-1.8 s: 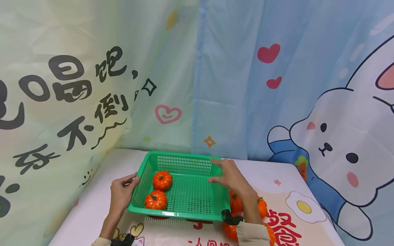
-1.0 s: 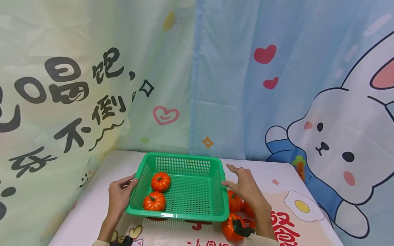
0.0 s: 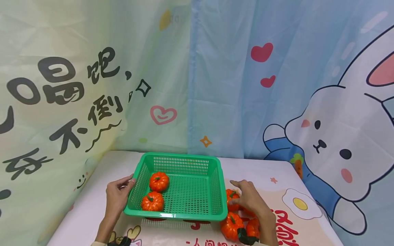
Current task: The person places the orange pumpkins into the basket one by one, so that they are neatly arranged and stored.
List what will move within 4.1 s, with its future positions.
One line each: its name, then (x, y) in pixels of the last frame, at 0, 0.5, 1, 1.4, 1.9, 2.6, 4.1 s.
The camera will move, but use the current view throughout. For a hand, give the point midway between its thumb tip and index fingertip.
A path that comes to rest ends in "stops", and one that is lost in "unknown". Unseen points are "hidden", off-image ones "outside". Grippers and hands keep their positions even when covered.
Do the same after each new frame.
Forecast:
small orange pumpkin: (233, 200) (232, 199) (232, 198) (232, 198) (233, 195) (239, 190) (222, 185)
right hand: (232, 190) (231, 194) (231, 196) (231, 195) (233, 191) (239, 188) (224, 183)

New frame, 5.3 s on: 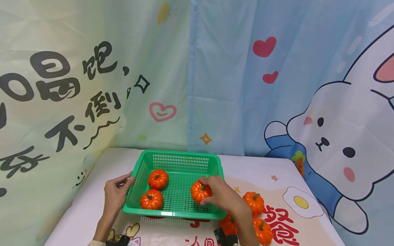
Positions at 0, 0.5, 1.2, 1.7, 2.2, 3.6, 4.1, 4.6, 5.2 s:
small orange pumpkin: (202, 193) (193, 197) (186, 198) (183, 199) (179, 201) stops
right hand: (202, 191) (194, 196) (188, 196) (184, 198) (182, 199) (178, 200) (179, 199) (182, 197) (197, 187)

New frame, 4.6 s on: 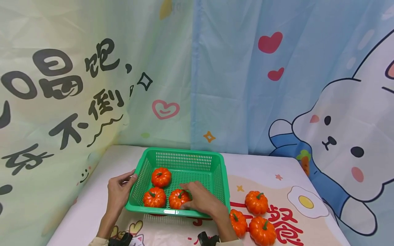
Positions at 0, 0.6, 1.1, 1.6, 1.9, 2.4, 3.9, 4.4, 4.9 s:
right hand: (184, 195) (200, 186) (214, 182) (235, 181) (243, 183) (252, 187) (260, 196) (259, 196) (260, 192)

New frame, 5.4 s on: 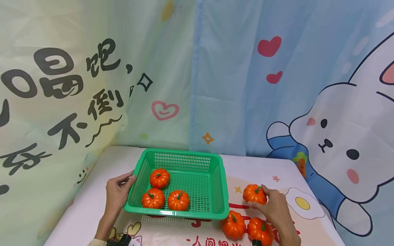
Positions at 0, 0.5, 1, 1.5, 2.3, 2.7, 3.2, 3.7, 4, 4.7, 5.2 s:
small orange pumpkin: (254, 196) (254, 194) (251, 190) (248, 185) (240, 180) (234, 178) (221, 176) (210, 175) (206, 175) (197, 175) (193, 175)
right hand: (258, 191) (257, 189) (254, 185) (252, 182) (244, 177) (238, 175) (226, 172) (214, 171) (210, 171) (201, 171) (198, 171)

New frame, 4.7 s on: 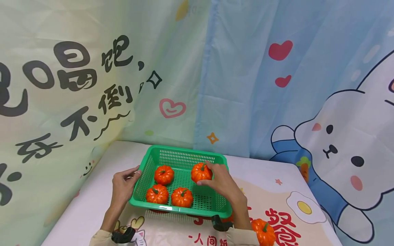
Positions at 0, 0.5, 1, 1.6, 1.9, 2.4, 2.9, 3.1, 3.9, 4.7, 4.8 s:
small orange pumpkin: (201, 174) (198, 174) (195, 171) (193, 167) (192, 168) (191, 169) (190, 170) (190, 170) (187, 176) stops
right hand: (205, 170) (202, 170) (199, 167) (198, 172) (196, 172) (196, 172) (195, 173) (195, 174) (191, 173) stops

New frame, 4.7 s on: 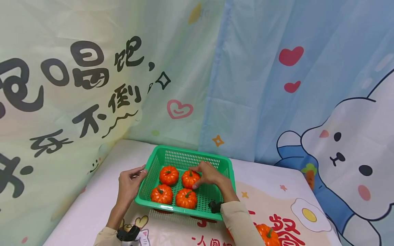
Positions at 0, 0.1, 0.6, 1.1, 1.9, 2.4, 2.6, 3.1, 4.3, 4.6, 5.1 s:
right hand: (195, 176) (195, 175) (195, 176) (198, 175) (206, 171) (219, 177) (224, 180) (236, 185) (242, 213) (240, 219) (239, 221)

